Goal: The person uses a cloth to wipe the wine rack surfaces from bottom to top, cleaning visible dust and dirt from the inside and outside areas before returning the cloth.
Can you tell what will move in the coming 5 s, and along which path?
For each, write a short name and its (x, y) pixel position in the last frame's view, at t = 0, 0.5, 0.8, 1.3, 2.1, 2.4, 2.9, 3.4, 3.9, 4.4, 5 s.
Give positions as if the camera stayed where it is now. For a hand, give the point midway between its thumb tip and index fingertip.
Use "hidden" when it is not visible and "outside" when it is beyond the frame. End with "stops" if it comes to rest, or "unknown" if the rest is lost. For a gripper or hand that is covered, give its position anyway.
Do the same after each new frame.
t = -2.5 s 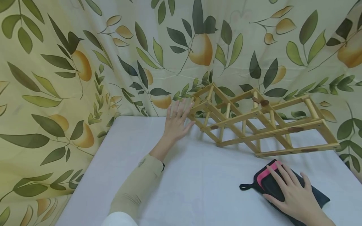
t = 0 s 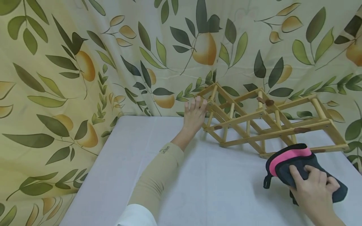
dark cloth with pink trim: (304, 172) (317, 136) (314, 129) (311, 126) (313, 128) (312, 131) (302, 140) (309, 138) (317, 132) (309, 136) (292, 140)
right hand: (295, 176) (307, 141) (299, 129) (296, 128) (292, 134) (294, 137) (286, 143) (293, 140) (302, 133) (296, 135) (282, 140)

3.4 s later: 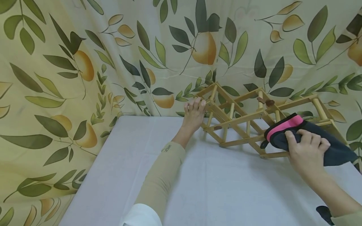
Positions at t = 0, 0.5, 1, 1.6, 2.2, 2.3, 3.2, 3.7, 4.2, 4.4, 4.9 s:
dark cloth with pink trim: (310, 139) (318, 133) (310, 137) (293, 141) (325, 134) (333, 134) (329, 157) (325, 155) stops
right hand: (293, 140) (302, 134) (296, 136) (283, 141) (317, 135) (328, 136) (321, 158) (313, 156) stops

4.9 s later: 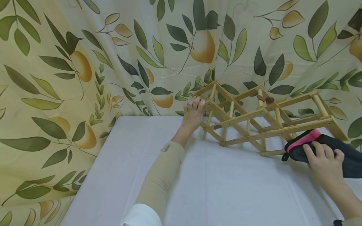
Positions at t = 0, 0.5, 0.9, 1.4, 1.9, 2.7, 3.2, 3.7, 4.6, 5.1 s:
dark cloth with pink trim: (325, 152) (317, 156) (328, 152) (326, 153) (316, 156) (318, 156) (321, 156) (318, 142) (282, 101) (252, 106)
wooden lattice wine rack: (261, 119) (261, 119) (261, 119) (261, 119) (261, 119) (261, 119) (261, 119) (259, 118) (246, 123) (237, 128)
left hand: (211, 105) (211, 105) (211, 105) (211, 105) (211, 105) (211, 105) (210, 105) (210, 107) (198, 115) (187, 120)
right hand: (313, 153) (303, 154) (318, 151) (315, 154) (304, 159) (307, 160) (310, 155) (306, 145) (279, 103) (245, 105)

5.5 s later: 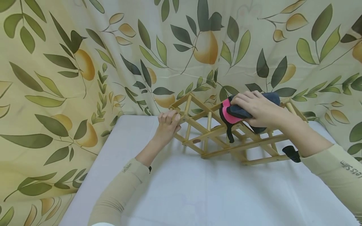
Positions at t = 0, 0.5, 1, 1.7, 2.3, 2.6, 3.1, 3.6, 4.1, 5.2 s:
dark cloth with pink trim: (250, 109) (249, 108) (248, 107) (249, 101) (250, 97) (250, 103) (249, 98) (250, 97) (261, 90) (266, 111)
right hand: (243, 112) (241, 114) (241, 115) (240, 112) (240, 109) (240, 112) (238, 109) (238, 108) (252, 94) (257, 111)

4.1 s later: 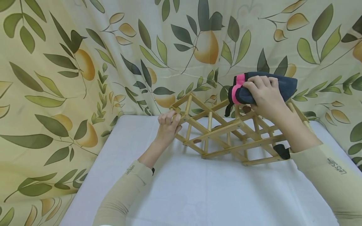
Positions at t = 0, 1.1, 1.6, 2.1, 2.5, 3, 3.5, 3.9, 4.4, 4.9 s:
dark cloth with pink trim: (262, 90) (267, 111) (266, 112) (266, 112) (266, 113) (264, 113) (265, 113) (266, 114) stops
right hand: (252, 94) (257, 111) (253, 112) (252, 113) (251, 112) (253, 108) (250, 110) (249, 111) (250, 109) (253, 109)

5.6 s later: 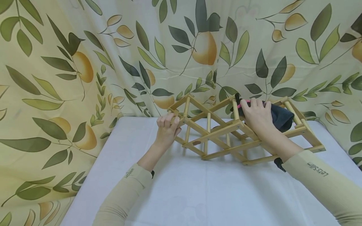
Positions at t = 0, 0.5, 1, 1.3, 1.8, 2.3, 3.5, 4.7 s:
dark cloth with pink trim: (267, 116) (268, 115) (272, 102) (271, 103) (268, 125) (244, 146) (206, 145) (205, 145)
right hand: (250, 110) (253, 108) (260, 90) (256, 94) (248, 126) (228, 149) (195, 146) (192, 144)

